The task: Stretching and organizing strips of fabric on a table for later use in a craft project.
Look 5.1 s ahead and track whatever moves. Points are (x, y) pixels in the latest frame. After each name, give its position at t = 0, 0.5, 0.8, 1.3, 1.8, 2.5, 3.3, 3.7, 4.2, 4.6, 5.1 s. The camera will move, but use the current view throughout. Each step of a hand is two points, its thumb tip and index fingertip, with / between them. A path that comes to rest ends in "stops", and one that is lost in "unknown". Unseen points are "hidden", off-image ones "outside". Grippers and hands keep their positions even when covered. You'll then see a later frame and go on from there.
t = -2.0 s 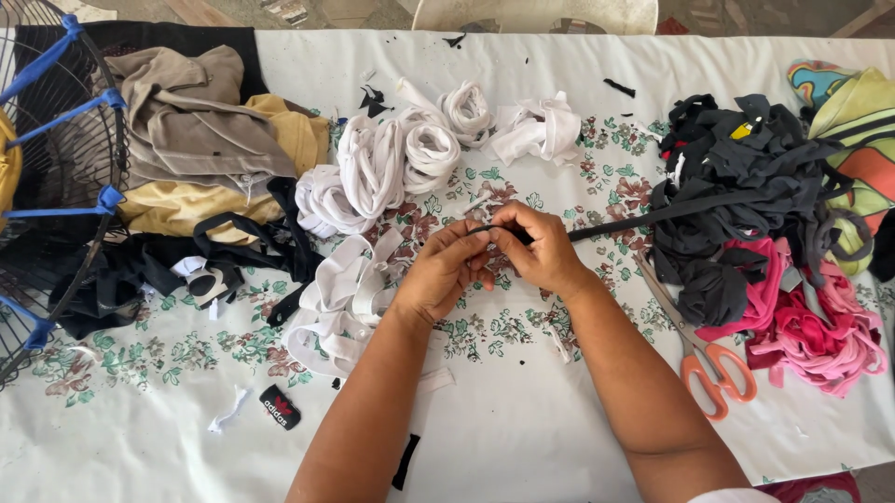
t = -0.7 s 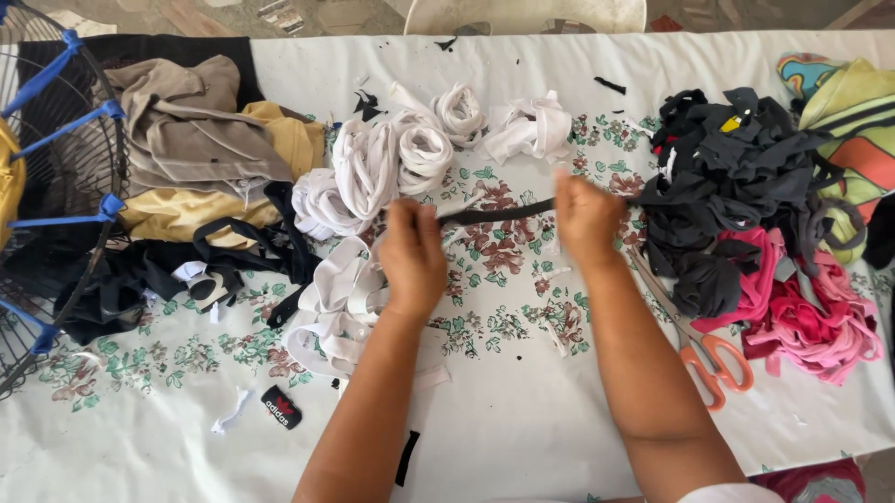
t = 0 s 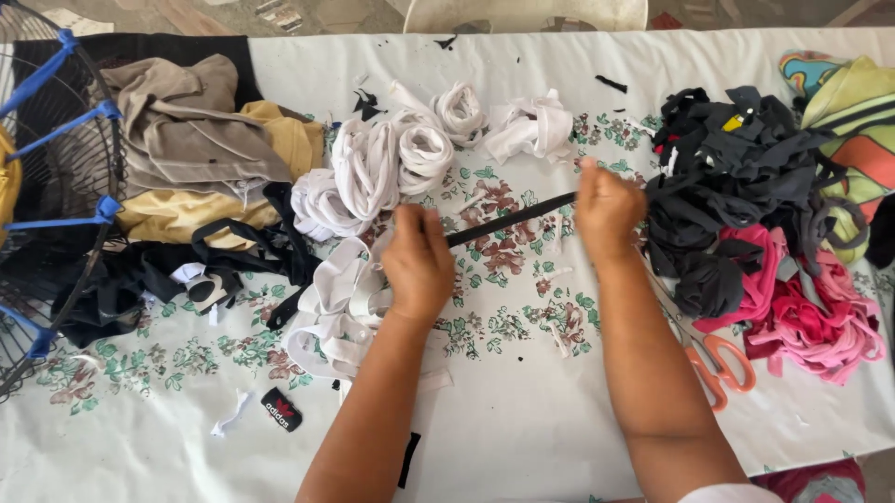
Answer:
black fabric strip: (510, 219) (494, 219) (489, 236) (483, 240) (484, 230) (484, 221) (475, 240) stops
dark gray fabric strip: hidden hidden hidden hidden hidden hidden hidden hidden hidden (657, 209) (592, 187)
left hand: (426, 209)/(422, 217) (402, 207)/(406, 217) (467, 221)/(467, 227) (469, 223)/(470, 221) (435, 209)/(428, 217) (472, 225)/(456, 225) (504, 253)/(504, 238) (499, 260)/(499, 245) (499, 255)/(494, 245) stops
right hand: (585, 164)/(588, 198) (567, 165)/(572, 205) (478, 222)/(484, 236) (481, 215)/(484, 225) (563, 170)/(574, 208) (559, 210)/(540, 174) (521, 229)/(515, 222) (613, 209)/(620, 201) (663, 195)/(672, 194) (651, 206)/(657, 202) (597, 192)/(594, 189)

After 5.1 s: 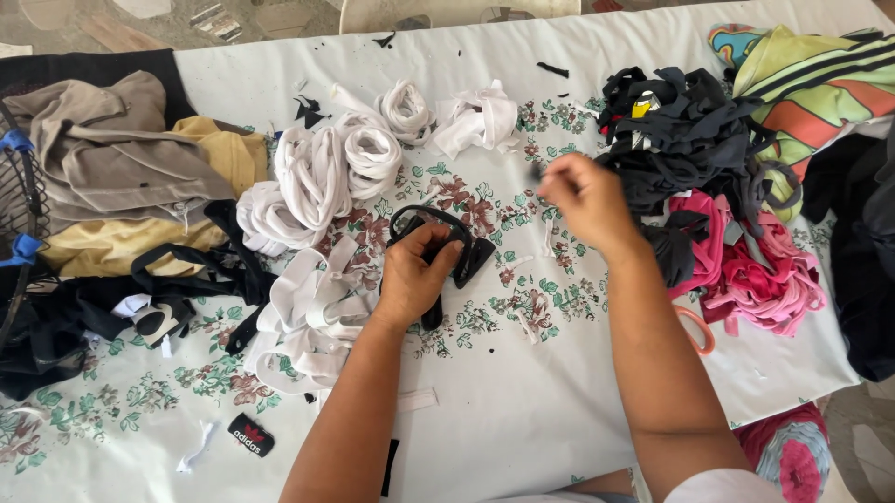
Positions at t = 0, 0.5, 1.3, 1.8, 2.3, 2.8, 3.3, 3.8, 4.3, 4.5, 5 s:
black fabric strip: (441, 238) (434, 263) (450, 259) (450, 260) (424, 266) (465, 252) (449, 247) (459, 244) (426, 288) (427, 287) (427, 297)
dark gray fabric strip: (545, 175) (563, 232) (514, 213) (475, 201) (401, 228) (416, 196) stops
long dark gray fabric strip: hidden hidden hidden hidden hidden (602, 218) (583, 209) (564, 201) (522, 208) (504, 199) (489, 260)
left hand: (457, 247)/(453, 237) (442, 237)/(439, 232) (437, 239)/(429, 233) (435, 237)/(430, 228) (472, 274)/(480, 260) (467, 262)/(469, 244) (447, 238)/(447, 232) (451, 242)/(449, 238) (422, 225)/(420, 224) (428, 227)/(426, 228) (432, 244)/(424, 243)
right hand: (549, 180)/(546, 176) (463, 243)/(458, 219) (533, 189)/(525, 174) (493, 172)/(493, 166) (413, 225)/(402, 206) (605, 232)/(614, 213) (529, 189)/(529, 182) (565, 229)/(572, 220) (430, 256)/(427, 241) (439, 204)/(423, 184) (462, 205)/(450, 218)

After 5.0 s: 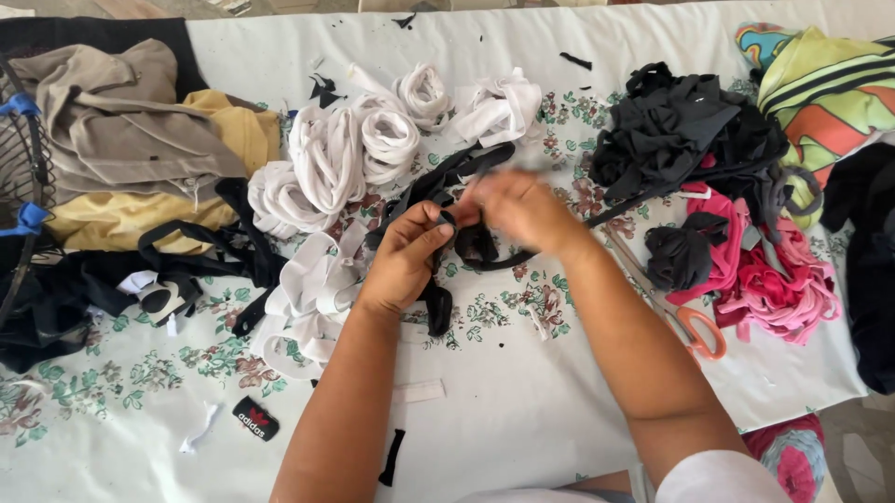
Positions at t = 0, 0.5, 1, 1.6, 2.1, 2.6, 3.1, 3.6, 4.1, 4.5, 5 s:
long dark gray fabric strip: (503, 251) (496, 213) (474, 222) (486, 251) (473, 248) (470, 256) stops
left hand: (445, 233)/(437, 231) (447, 230)/(442, 225) (419, 215)/(420, 205) (455, 230)/(453, 221) (434, 210)/(427, 209) (435, 209)/(433, 207) (433, 209)/(436, 203) (428, 206)/(438, 200) (440, 215)/(443, 205) (444, 216)/(442, 201) (439, 217)/(441, 215)
right hand: (479, 194)/(466, 207) (555, 135)/(518, 131) (454, 261)/(456, 267) (469, 195)/(462, 197) (472, 204)/(466, 201) (454, 209)/(451, 200) (442, 210)/(444, 195) (459, 202)/(456, 198) (455, 208)/(458, 204) (458, 201)/(463, 193) (455, 218)/(453, 210)

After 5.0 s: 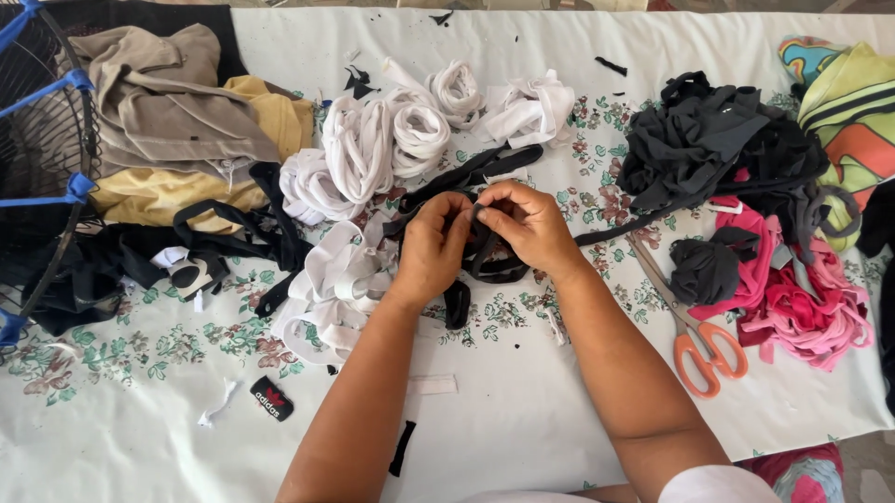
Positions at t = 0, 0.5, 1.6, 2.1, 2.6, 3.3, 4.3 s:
left hand: (467, 212)/(469, 209) (445, 197)/(449, 198) (460, 212)/(450, 181) (466, 214)/(452, 182) (465, 212)/(459, 196) (457, 206)/(457, 212) (461, 202)/(465, 200)
right hand: (483, 214)/(482, 205) (487, 214)/(473, 196) (484, 205)/(483, 192) (480, 204)/(478, 181) (497, 202)/(486, 197) (467, 224)/(471, 221) (476, 202)/(473, 199)

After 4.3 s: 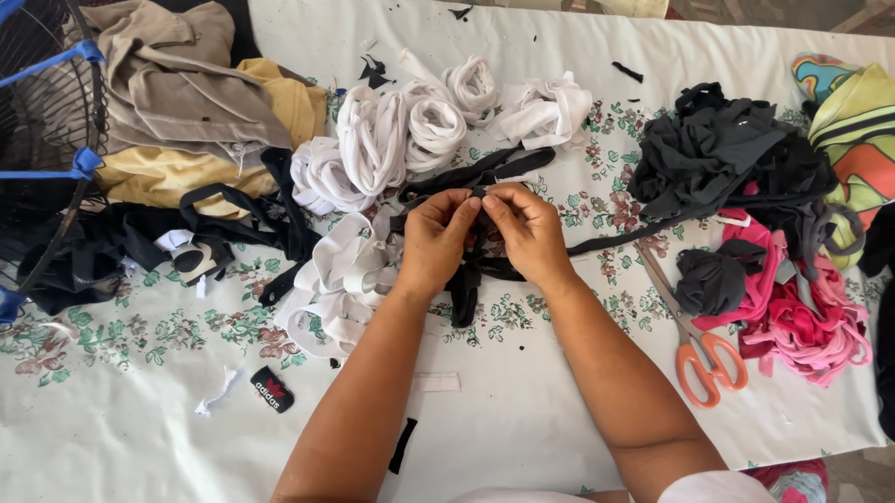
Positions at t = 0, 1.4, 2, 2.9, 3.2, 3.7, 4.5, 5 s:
black fabric strip: (464, 279) (461, 281) (453, 271) (476, 294) stops
long dark gray fabric strip: (492, 251) (500, 230) (492, 210) (506, 214) (503, 209) (512, 219) (491, 217) (497, 203)
left hand: (473, 201)/(477, 199) (439, 183)/(447, 192) (395, 170)/(407, 176) (447, 163)/(438, 175) (466, 195)/(457, 199) (494, 182)/(485, 173) (466, 194)/(462, 197) (486, 198)/(481, 199)
right hand: (488, 202)/(485, 199) (509, 194)/(515, 193) (549, 197)/(547, 214) (547, 164)/(551, 192) (481, 198)/(499, 228) (531, 175)/(539, 204) (505, 184)/(510, 215) (500, 193)/(498, 207)

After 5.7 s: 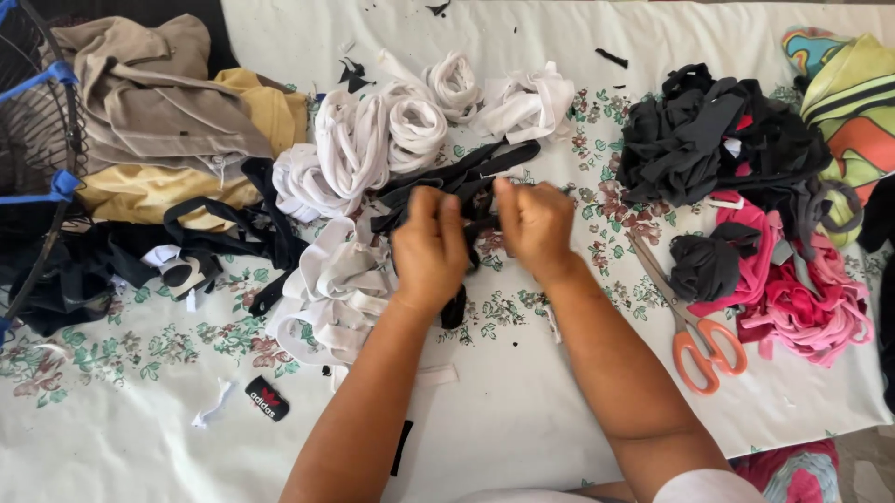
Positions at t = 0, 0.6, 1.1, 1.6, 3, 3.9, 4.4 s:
left hand: (451, 197)/(444, 205) (468, 207)/(465, 203) (466, 204)/(456, 208) (468, 202)/(456, 209) (460, 207)/(460, 197) (458, 199)/(461, 194) (327, 182)/(338, 183)
right hand: (500, 179)/(515, 214) (478, 196)/(490, 222) (505, 188)/(487, 209) (519, 176)/(501, 199) (471, 206)/(472, 183) (471, 204)/(477, 199) (513, 190)/(513, 179)

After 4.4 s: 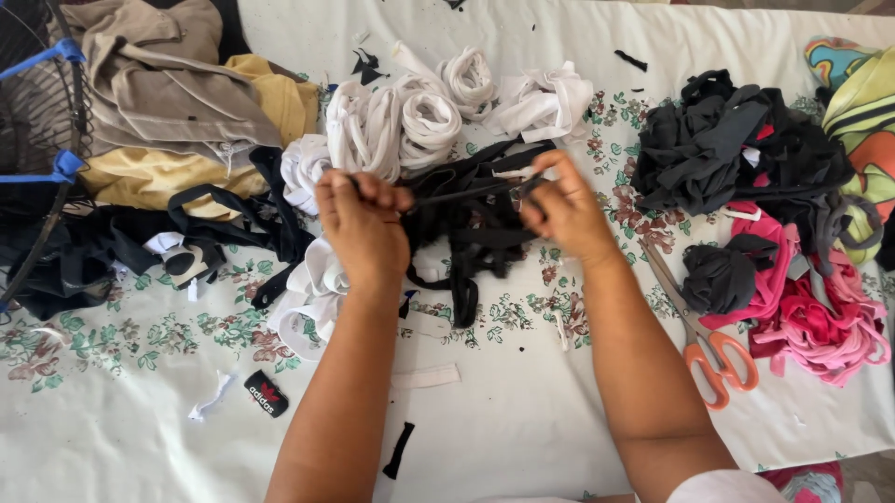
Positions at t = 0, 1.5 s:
left hand: (340, 175)/(351, 176) (362, 165)/(386, 175)
right hand: (526, 191)/(526, 180) (590, 158)/(595, 151)

